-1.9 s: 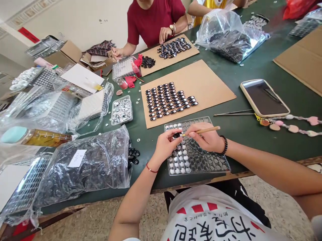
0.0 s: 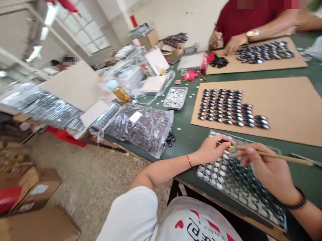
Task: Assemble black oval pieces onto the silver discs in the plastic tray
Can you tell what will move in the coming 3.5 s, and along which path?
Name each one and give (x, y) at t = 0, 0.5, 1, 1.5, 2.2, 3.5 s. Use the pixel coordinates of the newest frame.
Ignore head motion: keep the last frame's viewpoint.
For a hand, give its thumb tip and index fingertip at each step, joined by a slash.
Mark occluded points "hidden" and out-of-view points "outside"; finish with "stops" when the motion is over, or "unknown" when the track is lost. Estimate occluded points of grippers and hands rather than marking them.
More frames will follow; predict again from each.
wooden pickup stick: (274, 156) (280, 130) (284, 111) (287, 95) (262, 102) (250, 136)
black oval piece: (223, 142) (223, 148) (248, 124) (270, 103) hidden (258, 114)
black oval piece: hidden hidden (214, 149) (214, 139) (214, 126) hidden
left hand: (231, 144)/(236, 144) (233, 147)/(236, 136) (222, 142)/(222, 136) (225, 140)/(224, 132) (214, 123)/(218, 125) (232, 141)/(233, 140)

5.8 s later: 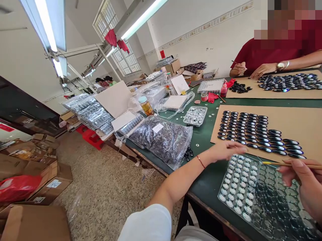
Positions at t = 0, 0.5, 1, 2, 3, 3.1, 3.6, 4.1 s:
wooden pickup stick: hidden hidden (303, 169) (291, 169) (282, 171) (292, 165) (268, 157) (275, 155)
black oval piece: hidden (232, 150) (245, 162) (249, 161) (247, 160) (246, 160) (247, 161) (257, 159)
left hand: (245, 149)/(248, 150) (239, 144)/(248, 149) (261, 172)/(260, 170) (260, 169)/(262, 163) (263, 168)/(261, 165) (264, 169)/(260, 164) (263, 170)/(256, 160) (207, 157)/(204, 145)

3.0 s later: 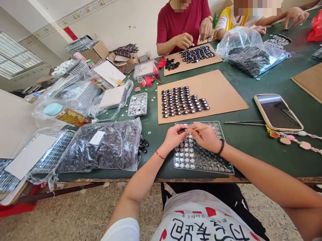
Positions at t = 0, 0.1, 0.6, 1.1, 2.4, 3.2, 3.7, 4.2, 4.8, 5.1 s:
wooden pickup stick: (197, 129) (200, 122) (191, 121) (194, 119) (198, 90) (204, 101) (208, 111) (216, 103) (210, 112) (209, 113)
black oval piece: (182, 131) (182, 131) (183, 131) (187, 127) hidden (202, 96) stops
black oval piece: hidden hidden hidden hidden (137, 141) (169, 124) (180, 126) (185, 131) (196, 140) (196, 139)
left hand: (190, 132)/(190, 129) (191, 132)/(189, 129) (191, 133)/(187, 127) (157, 144)/(152, 135) (140, 138)/(140, 135) (172, 115)/(170, 114) (183, 120)/(183, 120) (189, 125)/(188, 127) (209, 141)/(206, 136) (208, 140)/(205, 139)
right hand: (190, 130)/(189, 133) (192, 123)/(191, 128) (188, 129)/(187, 126) (190, 128)/(189, 127) (200, 94)/(199, 96) unknown

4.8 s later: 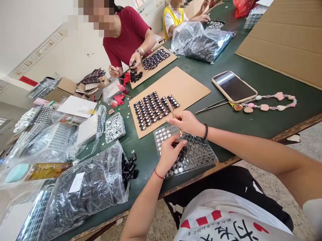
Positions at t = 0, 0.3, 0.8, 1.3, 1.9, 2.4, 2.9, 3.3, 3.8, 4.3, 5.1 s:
wooden pickup stick: (173, 114) (172, 115) (173, 109) (176, 121) (184, 106) (182, 125) (188, 100) (201, 82) (173, 121) (176, 122) (176, 129)
black oval piece: (175, 144) (173, 143) (170, 144) (164, 141) (161, 141) (162, 140) (163, 141) (158, 139) (153, 140) (159, 139) (152, 137)
silver disc: hidden hidden (193, 133) (193, 133) (193, 133) (192, 134) (193, 113) (207, 101) stops
left hand: (185, 140)/(183, 136) (183, 140)/(183, 139) (179, 140)/(178, 140) (174, 137)/(173, 140) (169, 135)/(169, 138) (171, 136)/(171, 138) (171, 136)/(171, 138) (165, 132)/(166, 135) (153, 131)/(155, 130) (165, 134)/(163, 129) (158, 132)/(160, 131)
right hand: (166, 119)/(181, 123) (165, 120)/(179, 125) (169, 118)/(179, 125) (184, 132)/(182, 133) (192, 119)/(190, 119) (193, 134)/(191, 130) (195, 114)/(195, 111) (200, 92)/(206, 93) (168, 128)/(170, 129) (172, 126)/(170, 125) (172, 133)/(168, 134)

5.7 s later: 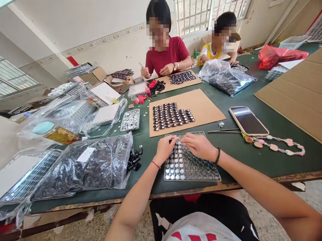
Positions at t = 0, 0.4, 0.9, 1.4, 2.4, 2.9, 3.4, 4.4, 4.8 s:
wooden pickup stick: (189, 139) (191, 131) (195, 128) (202, 123) (197, 128) (194, 129) (192, 136) (192, 137) (192, 132)
black oval piece: (171, 141) (174, 143) (172, 140) (167, 138) (166, 139) (166, 140) (177, 142) (177, 144) (180, 142)
silver disc: hidden hidden hidden hidden (194, 136) (188, 135) (182, 141) stops
left hand: (177, 138)/(178, 140) (181, 141)/(180, 147) (179, 139)/(180, 135) (175, 137)/(176, 138) (171, 134)/(172, 136) (166, 130)/(168, 134) (185, 145)/(184, 140) (186, 145)/(186, 142) (186, 144)/(186, 139)
right hand: (185, 143)/(181, 143) (188, 133)/(186, 134) (193, 129)/(190, 130) (199, 124)/(196, 126) (197, 125)/(197, 129) (199, 123)/(196, 126) (190, 138)/(187, 142) (190, 138)/(187, 141) (187, 136)/(189, 137)

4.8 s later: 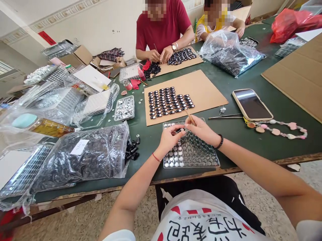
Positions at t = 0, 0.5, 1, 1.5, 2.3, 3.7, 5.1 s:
wooden pickup stick: (192, 120) (193, 107) (186, 85) (188, 82) (184, 119) (186, 118) (198, 108)
black oval piece: (178, 131) (185, 114) (185, 92) stops
black oval piece: hidden hidden hidden (161, 126) (163, 129) (167, 128) (147, 124)
left hand: (185, 132)/(185, 127) (174, 126)/(172, 122) (166, 124)/(167, 121) (161, 120)/(162, 121) (163, 121)/(164, 121) (174, 126)/(173, 129) (145, 117)/(146, 118)
right hand: (186, 124)/(188, 126) (186, 114)/(185, 112) (185, 92)/(185, 92) (185, 87)/(186, 89) (178, 123)/(179, 126) (180, 121)/(179, 122) (191, 107)/(187, 112)

